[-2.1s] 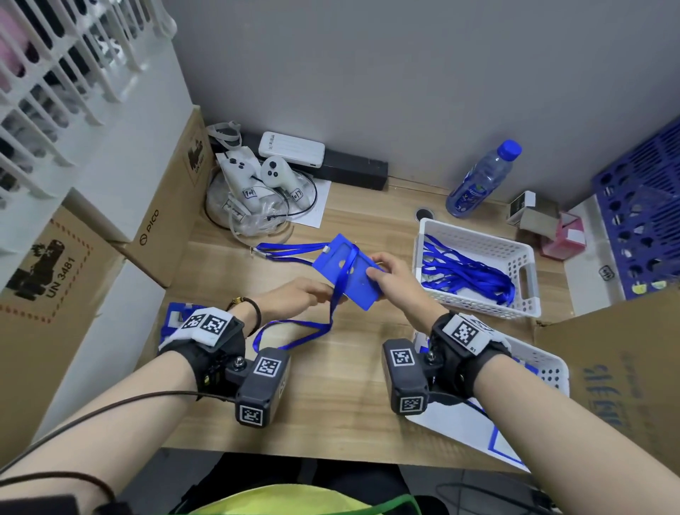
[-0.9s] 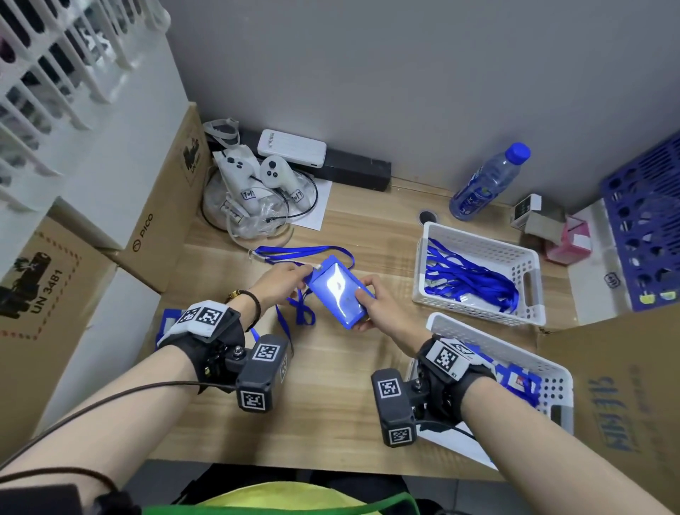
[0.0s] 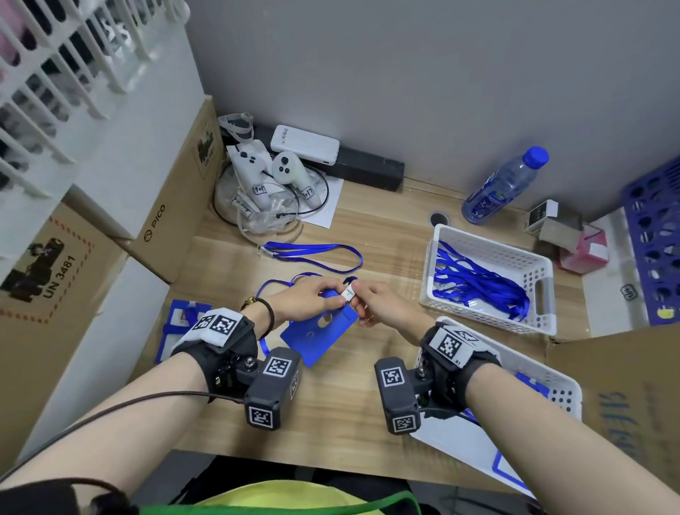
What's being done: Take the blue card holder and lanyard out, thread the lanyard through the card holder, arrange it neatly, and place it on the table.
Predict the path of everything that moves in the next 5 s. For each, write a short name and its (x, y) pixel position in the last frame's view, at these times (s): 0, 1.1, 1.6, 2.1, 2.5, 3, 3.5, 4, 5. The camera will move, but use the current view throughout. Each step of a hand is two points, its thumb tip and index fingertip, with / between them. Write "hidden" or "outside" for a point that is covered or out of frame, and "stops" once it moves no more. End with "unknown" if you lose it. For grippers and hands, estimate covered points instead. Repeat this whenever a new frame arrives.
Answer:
plain blue card holder: (319, 330) (325, 336) (315, 336) (319, 327) (323, 309) (306, 321) (294, 334) (273, 336) (255, 354)
blue lanyard: (278, 287) (278, 288) (277, 285) (276, 289) (293, 324) (279, 306) (280, 299) (325, 304) (329, 320)
left hand: (344, 300)/(343, 307) (344, 300)/(345, 309) (338, 302)/(339, 309) (322, 303)/(332, 301) (343, 268)/(353, 281) (354, 295)/(349, 303) (346, 310)/(340, 326) (318, 319)/(314, 326) (285, 328)/(284, 340)
right hand: (354, 280)/(354, 303) (352, 280)/(351, 305) (346, 282)/(346, 309) (354, 282)/(350, 306) (349, 316)/(345, 337) (350, 312)/(335, 304) (338, 281)/(323, 298) (344, 276)/(348, 294) (374, 315)/(384, 330)

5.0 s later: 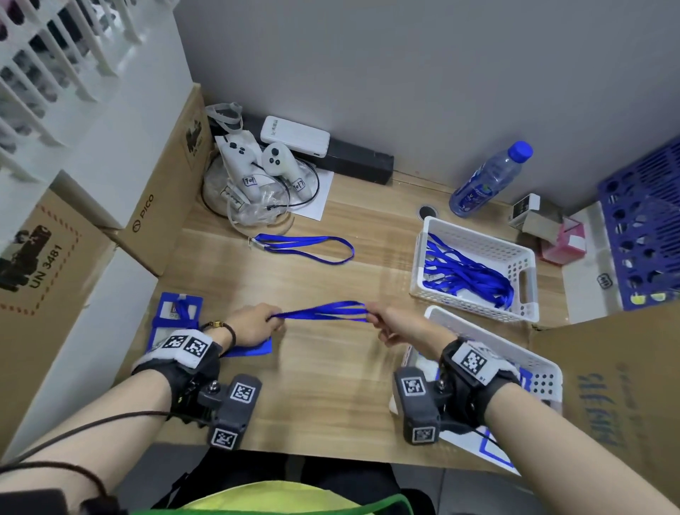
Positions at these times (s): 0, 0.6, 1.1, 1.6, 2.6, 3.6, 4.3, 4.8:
plain blue card holder: (248, 346) (250, 275) (304, 288) (383, 245) (400, 273) (297, 285) (268, 319) (293, 328)
blue lanyard: (322, 311) (320, 239) (310, 245) stops
blue lanyard with white clip: hidden hidden hidden hidden (444, 272) (398, 279) (293, 337) (296, 355)
left hand: (278, 320)/(277, 332) (280, 241)/(279, 242) (310, 262)/(314, 244) (382, 234)/(378, 232) (396, 264)/(402, 265) (310, 255)/(309, 263) (293, 298)/(289, 297) (318, 302)/(315, 296)
right hand: (367, 305)/(378, 319) (374, 241)/(369, 248) (354, 269)/(350, 278) (454, 262)/(443, 263) (449, 273)/(448, 276) (319, 276)/(323, 271) (317, 280)/(300, 282) (315, 296)/(325, 307)

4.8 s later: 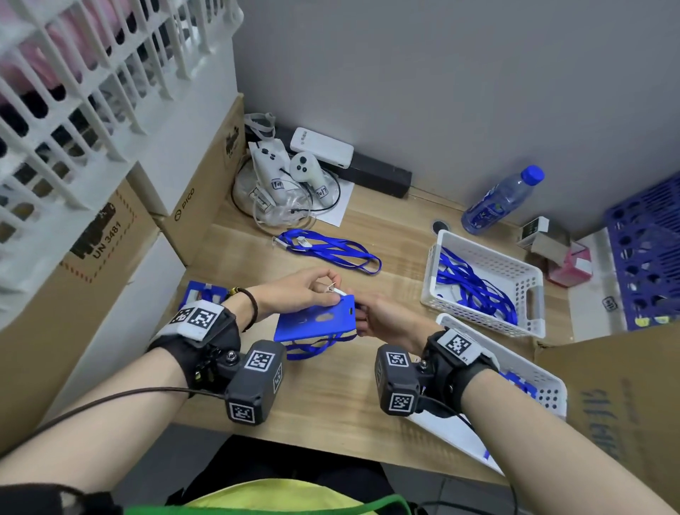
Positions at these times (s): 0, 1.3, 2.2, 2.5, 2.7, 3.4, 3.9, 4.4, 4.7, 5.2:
plain blue card holder: (316, 320) (331, 327) (323, 338) (324, 344) (331, 342) (315, 306) (329, 338) (300, 344) (304, 352) (273, 309)
blue lanyard with white clip: (317, 345) (349, 375) (350, 380) (353, 378) (363, 378) (353, 351) (345, 346) (326, 335) (331, 337) (344, 310)
left hand: (340, 297)/(337, 291) (358, 307)/(359, 306) (353, 324)/(356, 323) (348, 326)/(341, 330) (339, 337)/(331, 340) (321, 300)/(319, 288) (330, 335)/(339, 328) (310, 342)/(333, 317) (312, 349)/(345, 312) (283, 304)/(288, 287)
right hand: (337, 291)/(346, 302) (368, 322)/(360, 325) (358, 339)/(354, 343) (363, 336)/(351, 332) (368, 331)/(362, 328) (345, 305)/(358, 331) (359, 305)/(371, 330) (347, 317)/(357, 308) (369, 301)/(354, 301) (344, 306)/(352, 312)

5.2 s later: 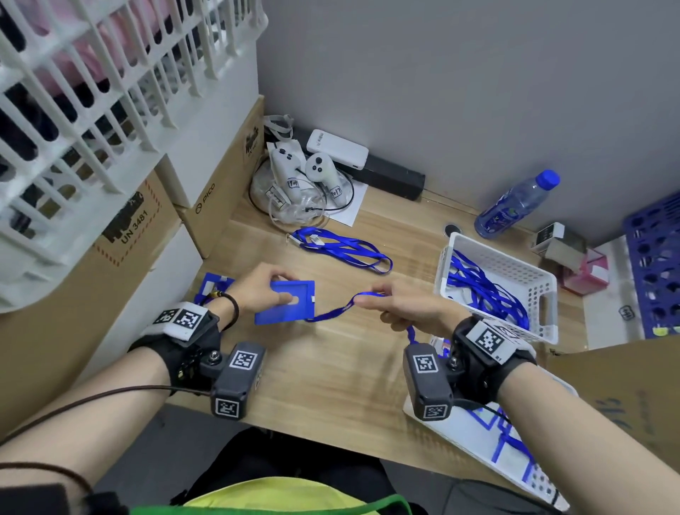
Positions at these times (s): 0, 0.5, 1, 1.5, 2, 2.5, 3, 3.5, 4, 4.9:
plain blue card holder: (285, 303) (297, 304) (314, 290) (307, 306) (330, 262) (337, 332) (323, 260) (332, 279) (359, 295) (352, 285)
blue lanyard with white clip: (354, 305) (336, 284) (364, 344) (336, 327) (337, 279) (336, 323) (326, 264) (339, 276) (353, 279) (354, 286)
left hand: (295, 298)/(300, 282) (301, 299)/(303, 297) (324, 295)/(325, 293) (315, 305)/(315, 298) (333, 259)/(324, 267) (344, 330)/(334, 326) (329, 257)/(319, 265) (330, 272)/(329, 279) (370, 294)/(365, 285) (362, 284)/(339, 276)
right hand: (354, 300)/(362, 307) (330, 239)/(339, 255) (337, 317)/(333, 279) (331, 264)/(344, 288) (348, 283)/(363, 310) (341, 274)/(364, 296) (346, 291)/(350, 308) (352, 286)/(355, 305) (355, 279)/(367, 293) (372, 296)/(354, 290)

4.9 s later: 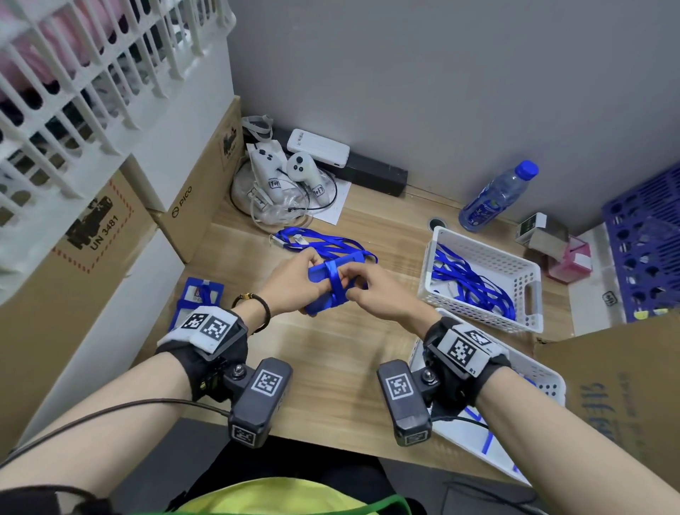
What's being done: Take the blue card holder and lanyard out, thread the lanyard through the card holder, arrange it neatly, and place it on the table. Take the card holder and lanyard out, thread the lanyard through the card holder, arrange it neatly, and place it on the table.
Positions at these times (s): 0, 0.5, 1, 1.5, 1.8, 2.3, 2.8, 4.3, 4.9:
plain blue card holder: (333, 282) (335, 300) (324, 307) (311, 324) (290, 327) (261, 331) (225, 329) (215, 302) (215, 302)
blue lanyard with white clip: (335, 284) (338, 299) (333, 310) (319, 322) (284, 318) (248, 316) (211, 309) hidden hidden
left hand: (342, 281)/(319, 274) (349, 297)/(332, 294) (344, 287)/(340, 298) (321, 308)/(329, 303) (289, 298)/(291, 306) (223, 304)/(217, 276) (195, 309)/(211, 284) (476, 327)/(476, 337) (470, 353)/(472, 362)
right hand: (353, 293)/(334, 287) (348, 295)/(344, 292) (351, 301)/(350, 305) (338, 301)/(335, 302) (312, 303)/(310, 302) (275, 304)/(271, 295) (244, 304)/(239, 299) (501, 381)/(495, 379) (499, 403)/(494, 405)

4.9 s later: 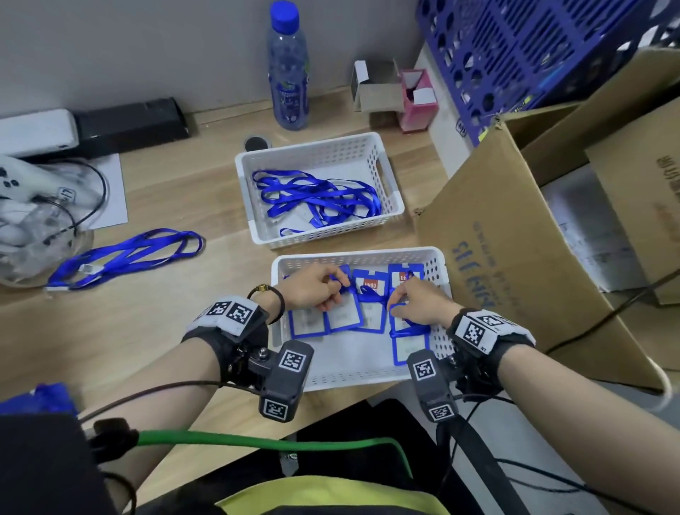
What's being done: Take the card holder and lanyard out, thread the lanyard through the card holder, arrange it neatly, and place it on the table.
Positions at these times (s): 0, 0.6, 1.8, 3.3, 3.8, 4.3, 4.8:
blue card holder with printed card: (342, 303) (270, 330) (167, 319) (148, 316) (142, 249) (168, 317) (134, 303)
blue lanyard on printed card holder: (342, 289) (276, 318) (156, 298) (102, 310) (156, 317) (78, 297) (78, 342)
left hand: (338, 281)/(347, 286) (274, 306)/(281, 290) (151, 314)/(154, 301) (85, 280)/(100, 293) (158, 308)/(178, 301) (65, 237)/(72, 258) (112, 268)/(126, 287)
right hand: (391, 309)/(387, 312) (253, 274)/(251, 278) (162, 305)/(149, 311) (148, 290)/(136, 290) (153, 229)/(151, 227) (181, 302)/(176, 306) (145, 310)/(136, 299)

